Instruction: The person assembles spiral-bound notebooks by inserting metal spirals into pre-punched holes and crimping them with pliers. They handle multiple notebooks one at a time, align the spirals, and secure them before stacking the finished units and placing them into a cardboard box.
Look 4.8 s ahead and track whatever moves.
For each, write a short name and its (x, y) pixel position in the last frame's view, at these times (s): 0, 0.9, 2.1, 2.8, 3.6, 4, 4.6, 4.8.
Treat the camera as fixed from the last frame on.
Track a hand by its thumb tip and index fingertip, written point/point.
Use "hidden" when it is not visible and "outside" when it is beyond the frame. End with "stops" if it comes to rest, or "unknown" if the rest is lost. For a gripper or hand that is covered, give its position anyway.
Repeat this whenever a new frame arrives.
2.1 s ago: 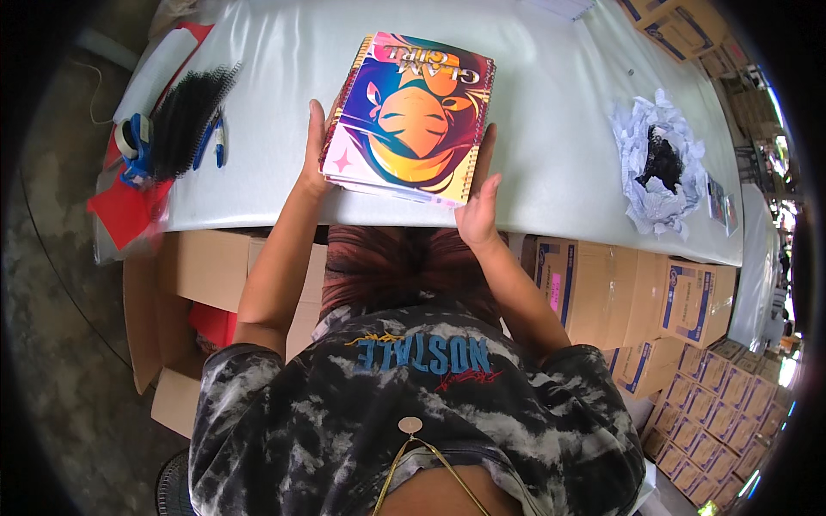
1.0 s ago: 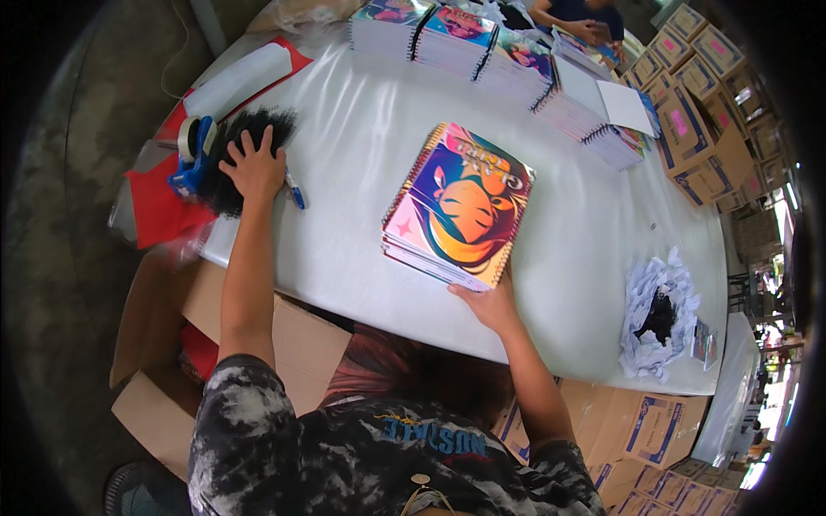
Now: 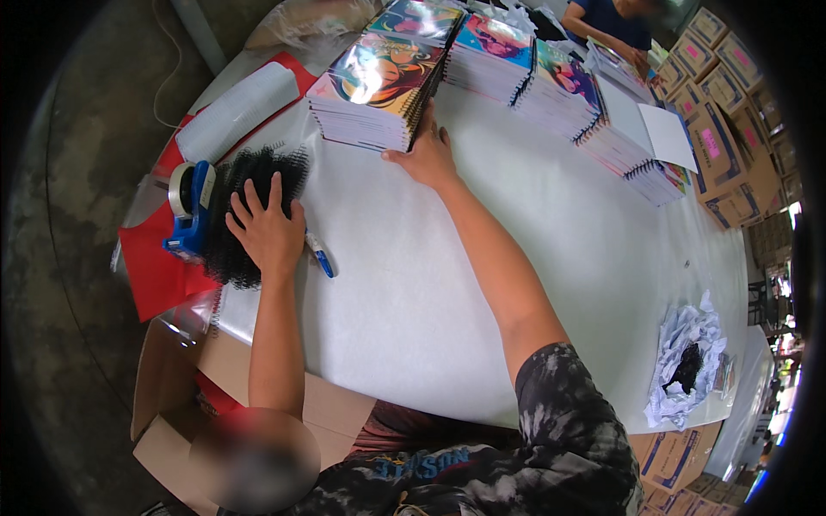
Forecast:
red paper sheet: (217, 395) (217, 395) (236, 367) (208, 401) (315, 381) (313, 417) (521, 413) (571, 434)
left hand: (291, 204)/(274, 173) (303, 196)/(287, 168) (232, 381)/(219, 391) (186, 433)/(178, 428) (323, 452)/(241, 408) (365, 444)/(345, 386) (541, 417)/(551, 397) (588, 441)/(603, 383)
right hand: (385, 154)/(433, 100) (399, 190)/(429, 154) (477, 350)/(490, 314) (254, 379)/(250, 349) (328, 377)/(338, 327) (347, 419)/(330, 411) (552, 394)/(542, 347) (593, 422)/(575, 393)

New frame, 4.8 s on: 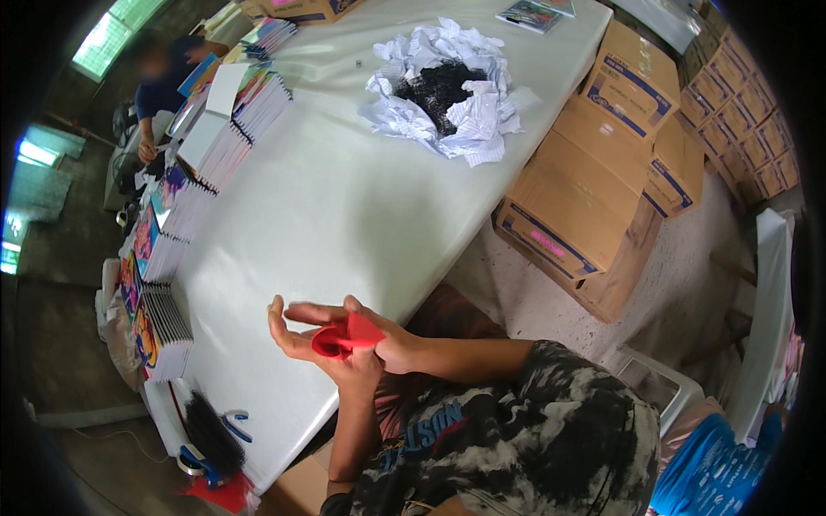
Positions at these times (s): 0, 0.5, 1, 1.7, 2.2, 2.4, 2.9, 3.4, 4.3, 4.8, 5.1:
red paper sheet: (346, 337) (443, 131) (452, 81) (458, 49) (433, 62) stops
open cardboard box: (297, 488) (297, 488) (297, 488) (297, 488) (297, 488) (297, 488) (297, 488) outside (261, 498) (271, 504) (277, 509)
bundle of unbound orange notebooks: hidden hidden hidden hidden hidden hidden hidden (294, 491) (350, 476) (333, 478) (343, 476)
left hand: (362, 320)/(273, 316) (334, 335)/(305, 326) (341, 334)/(325, 326) (339, 332)/(329, 326) (310, 365)/(300, 361) (301, 445)/(290, 447) (331, 502)/(341, 485) (304, 476)/(296, 456) (316, 468)/(314, 465) (316, 468)/(311, 464) (332, 471)/(321, 477)
right hand: (344, 309)/(311, 320) (435, 130)/(449, 86) (430, 22)/(446, 30) (460, 44)/(459, 40) (384, 151)/(375, 148) (357, 301)/(347, 304) (322, 427)/(313, 437) (304, 463)/(281, 476) (284, 468)/(264, 479) stops

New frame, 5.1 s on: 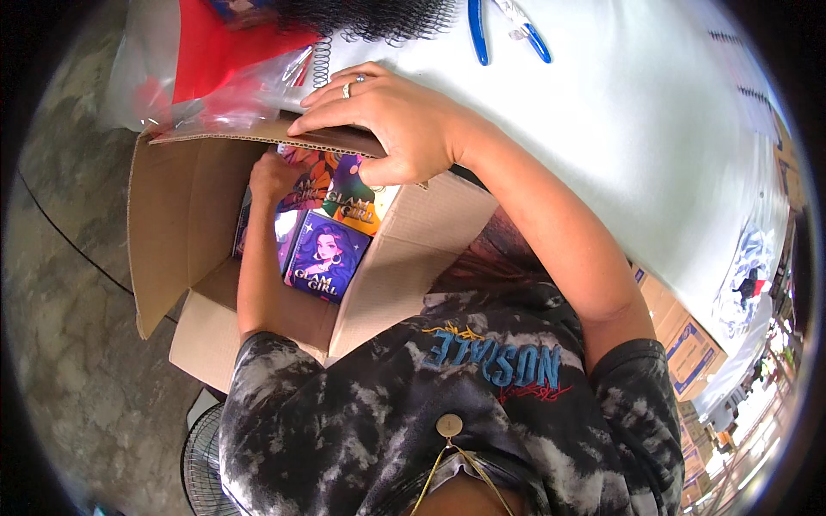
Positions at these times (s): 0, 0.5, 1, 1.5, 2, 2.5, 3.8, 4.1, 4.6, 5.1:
open cardboard box: (297, 239) (296, 240) (296, 231) (294, 237) (293, 239) (295, 263) (280, 227) stops
bundle of unbound orange notebooks: (305, 178) (304, 180) (294, 178) (293, 179) (293, 182) (271, 188) (641, 115) (649, 91) (653, 95) (653, 112)
left hand: (307, 164)/(283, 151) (301, 158)/(293, 145) (305, 127)/(300, 114) (300, 127)/(296, 115) (297, 130)/(293, 117) (259, 172)/(252, 163) (279, 136)/(225, 88) (232, 208)/(263, 189) (263, 151)/(261, 151) (257, 160)/(251, 163)
right hand: (367, 164)/(299, 130) (369, 165)/(297, 131) (373, 162)/(303, 129) (362, 167)/(296, 130) (354, 172)/(295, 131) (333, 180)/(275, 151) (689, 143)/(676, 129) (690, 123)/(673, 108) stops

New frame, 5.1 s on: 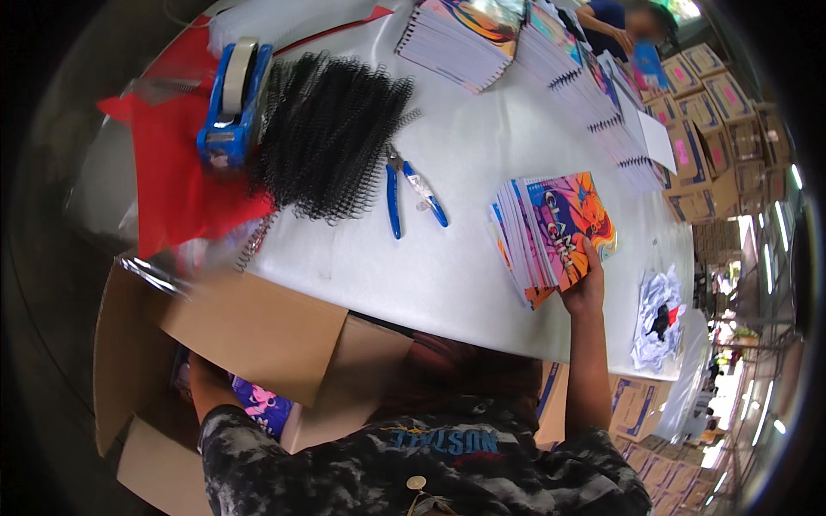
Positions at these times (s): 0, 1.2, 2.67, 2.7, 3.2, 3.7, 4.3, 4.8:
bundle of unbound orange notebooks: (555, 236) (540, 181) (525, 217) stops
bundle of unbound orange notebooks: hidden (182, 376) (571, 184) (570, 184) (569, 179) (562, 166) (589, 167) (579, 183)
loose notebook cover sheet: hidden hidden (567, 167) (565, 166) (574, 182) (653, 198) hidden hidden
left hand: (200, 302)/(193, 303) (174, 388)/(166, 392) (561, 175)/(531, 174) (561, 175)/(531, 174) (562, 170)/(528, 167) (543, 148)/(524, 138) (584, 153)/(548, 140) (470, 125)/(431, 104)
right hand: (585, 239)/(571, 230) (574, 182)/(559, 176) (595, 177)/(614, 185) (593, 175)/(613, 185) (571, 210)/(594, 208) (646, 234)/(658, 225) (574, 254)/(573, 230) (612, 505)/(597, 514)

